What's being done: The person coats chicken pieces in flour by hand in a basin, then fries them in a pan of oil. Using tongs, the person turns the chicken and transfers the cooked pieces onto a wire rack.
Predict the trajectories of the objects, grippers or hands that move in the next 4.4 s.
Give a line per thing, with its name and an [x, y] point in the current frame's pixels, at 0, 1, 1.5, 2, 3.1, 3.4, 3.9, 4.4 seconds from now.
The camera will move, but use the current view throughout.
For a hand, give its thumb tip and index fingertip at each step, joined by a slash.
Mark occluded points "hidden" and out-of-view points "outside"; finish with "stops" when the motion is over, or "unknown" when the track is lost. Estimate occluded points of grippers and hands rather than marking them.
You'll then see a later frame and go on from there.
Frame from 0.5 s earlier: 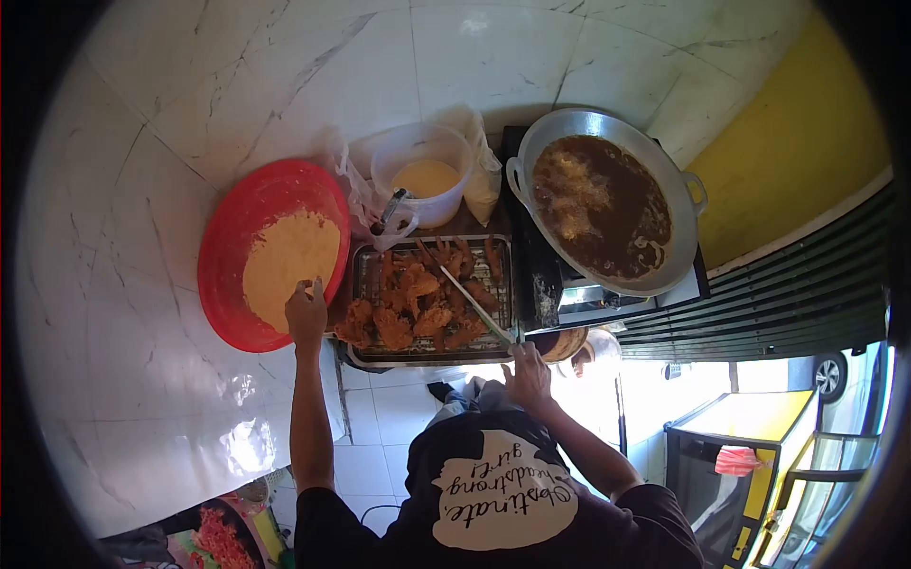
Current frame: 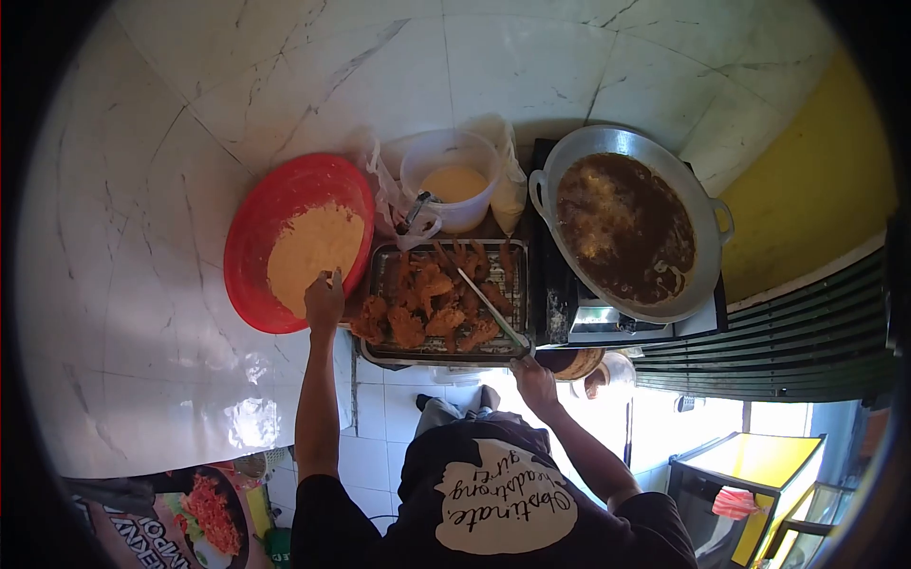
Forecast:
left hand: [337, 271]/[334, 277] [292, 301]/[293, 292] [260, 254]/[267, 254] [302, 264]/[296, 247] [318, 246]/[321, 244] [301, 303]/[310, 303] [300, 295]/[312, 286] [269, 241]/[268, 239]
right hand: [515, 370]/[515, 368] [322, 280]/[323, 274] [340, 216]/[349, 219] [334, 249]/[339, 235] [315, 250]/[321, 247] [318, 305]/[326, 296] [312, 290]/[319, 285] [368, 228]/[379, 214]

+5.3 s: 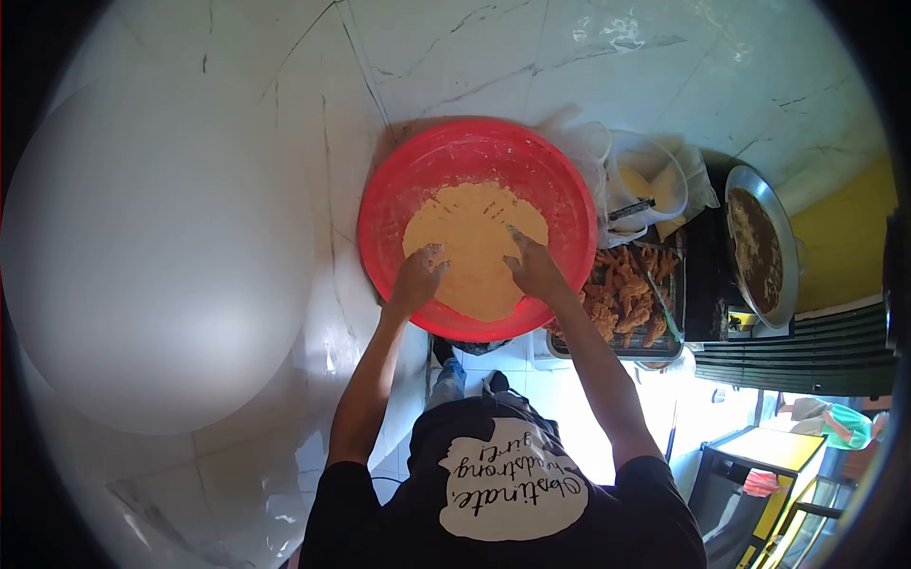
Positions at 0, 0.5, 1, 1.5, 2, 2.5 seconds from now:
left hand: [446, 262]/[440, 246] [452, 274]/[444, 263] [453, 284]/[448, 267] [441, 296]/[441, 285] [442, 293]/[438, 283] [384, 294]/[377, 279]
right hand: [508, 255]/[510, 234] [493, 358]/[488, 350] [462, 303]/[463, 291] [447, 271]/[448, 260] [464, 298]/[467, 286] [470, 372]/[479, 366]

